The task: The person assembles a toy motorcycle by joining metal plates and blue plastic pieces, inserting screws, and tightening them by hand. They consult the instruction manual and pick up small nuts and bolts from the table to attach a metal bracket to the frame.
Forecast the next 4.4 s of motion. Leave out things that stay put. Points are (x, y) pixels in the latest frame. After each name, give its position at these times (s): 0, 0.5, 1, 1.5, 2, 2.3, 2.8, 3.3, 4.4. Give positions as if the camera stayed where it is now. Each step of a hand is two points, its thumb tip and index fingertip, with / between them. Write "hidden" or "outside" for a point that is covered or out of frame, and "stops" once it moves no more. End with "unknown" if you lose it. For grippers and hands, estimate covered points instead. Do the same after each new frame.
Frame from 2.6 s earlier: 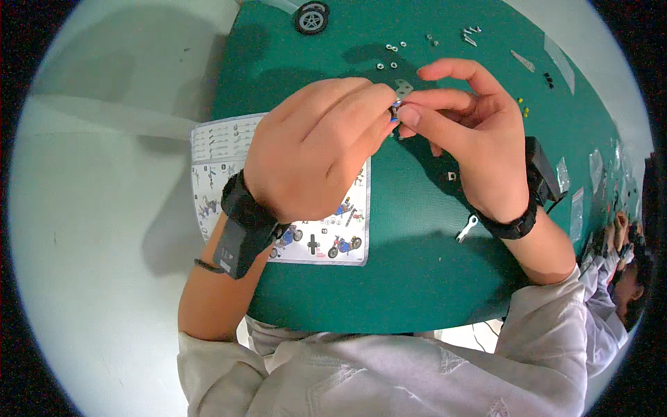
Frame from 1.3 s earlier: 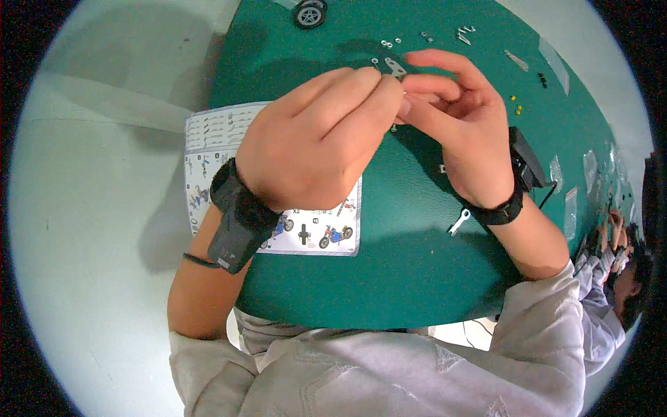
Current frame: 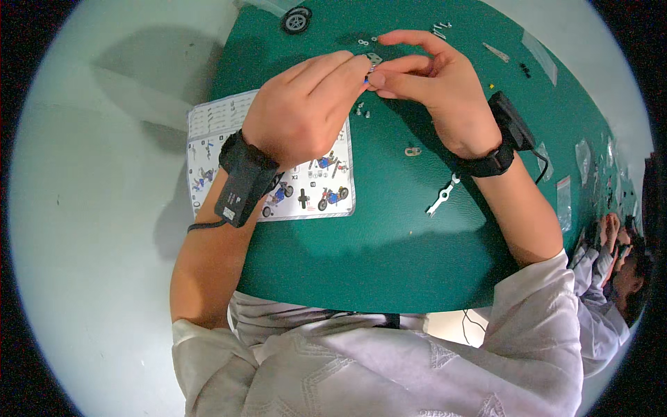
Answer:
blue and metal toy motorcycle frame: (371, 71) (369, 71) (364, 65) (357, 60) (357, 62) (359, 61) (359, 63) (362, 67) (365, 66)
left hand: (351, 97)/(360, 76) (349, 91)/(361, 74) (348, 85)/(357, 68) (345, 78)/(354, 64) (344, 81)/(354, 65) (346, 81)/(357, 67) (345, 82)/(355, 68) (350, 84)/(355, 73) (353, 84)/(360, 69)
right hand: (382, 82)/(379, 45) (384, 74)/(377, 42) (382, 75)/(381, 37) (377, 74)/(364, 63) (374, 78)/(367, 65) (375, 80)/(366, 66) (378, 80)/(375, 68) stops

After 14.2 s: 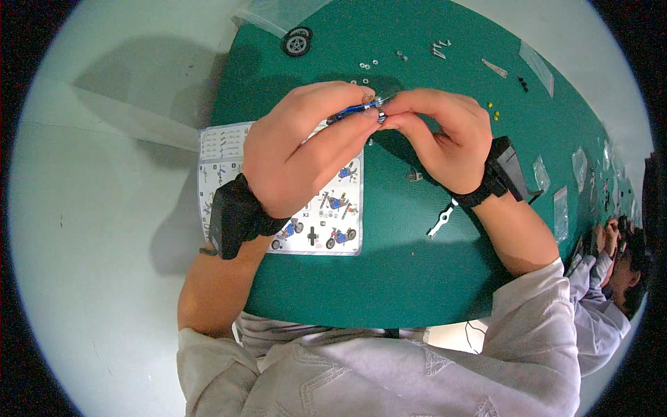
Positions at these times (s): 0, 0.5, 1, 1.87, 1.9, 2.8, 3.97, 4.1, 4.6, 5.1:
blue and metal toy motorcycle frame: (373, 105) (380, 113) (390, 121) (389, 120) (388, 120) (394, 125) (380, 114) (380, 115) (369, 105) (357, 104)
left hand: (358, 129)/(372, 114) (362, 134)/(377, 120) (363, 143)/(387, 129) (365, 145)/(384, 130) (365, 146)/(384, 130) (366, 151)/(383, 136) (358, 138)/(370, 122) (355, 138)/(368, 121) (352, 127)/(360, 114) (344, 122)/(349, 111)
right hand: (385, 122)/(387, 109) (390, 132)/(390, 116) (396, 133)/(400, 122) (395, 134)/(397, 121) (395, 135)/(397, 123) (393, 149)/(392, 124) (403, 140)/(397, 127) (404, 126)/(394, 125) (401, 126)/(386, 122) (424, 44)/(411, 73)

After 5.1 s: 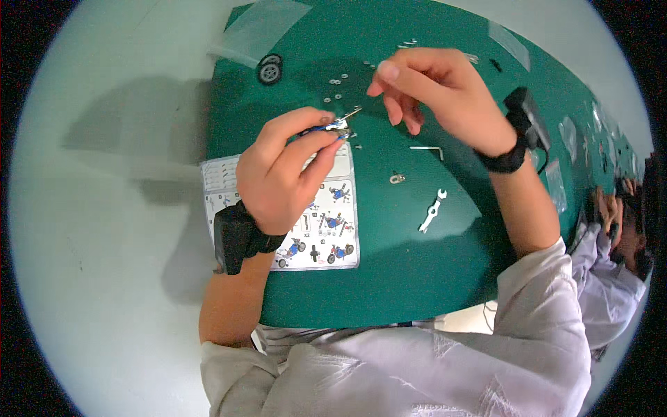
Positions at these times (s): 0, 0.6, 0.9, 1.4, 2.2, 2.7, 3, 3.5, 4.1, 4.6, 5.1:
blue and metal toy motorcycle frame: (336, 127) (341, 129) (348, 127) (342, 127) (374, 177) (369, 177) (369, 173) (378, 194) (372, 175) (369, 164) (352, 134)
small silver wrench: (432, 211) (432, 211) (432, 211) (427, 177) (395, 179) (391, 185) (391, 182) (397, 198) (389, 189) (382, 175) (421, 180)
left hand: (327, 146)/(329, 137) (337, 137)/(344, 127) (339, 134)/(347, 124) (334, 142)/(342, 128) (352, 184)/(359, 175) (343, 187)/(353, 177) (347, 182)/(357, 173) (346, 211)/(348, 202) (351, 196)/(356, 172) (351, 178)/(363, 174) (341, 150)/(348, 135)
right hand: (389, 59)/(382, 89) (442, 162)/(445, 154) (452, 177)/(450, 165) (440, 189)/(446, 177) (415, 182)/(411, 166) (418, 193)/(403, 174) (419, 192)/(404, 171) (419, 201)/(407, 182) (414, 207)/(402, 176) (410, 201)/(403, 170) (435, 191)/(450, 181)

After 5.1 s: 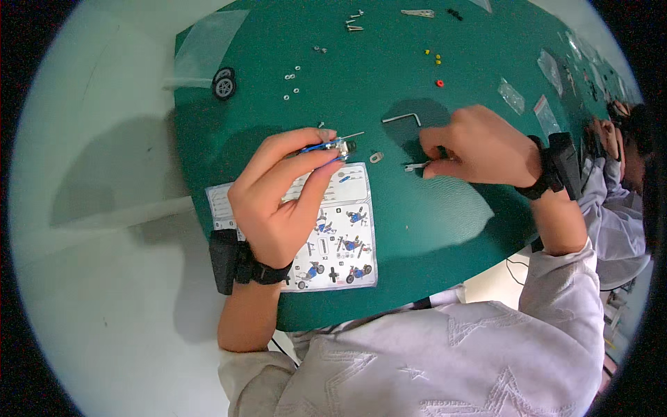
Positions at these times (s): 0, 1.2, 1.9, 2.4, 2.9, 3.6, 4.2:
blue and metal toy motorcycle frame: (332, 147) (315, 143) (308, 143) (309, 142) (311, 135) (316, 134) (315, 146)
L-shaped hex key: (403, 117) (377, 140) (346, 146) (347, 148) (346, 143) (348, 137) (342, 139)
left hand: (326, 166)/(329, 151) (321, 158)/(314, 145) (318, 162)/(302, 148) (315, 162)/(305, 148) (320, 163)/(309, 143) (324, 171)/(322, 137) (323, 175)/(331, 145)
right hand: (433, 174)/(446, 159) (378, 145)/(357, 155) (356, 158)/(345, 139) (358, 149)/(349, 134) (356, 145)/(345, 126) (348, 155)/(336, 124) (341, 135)/(344, 165)

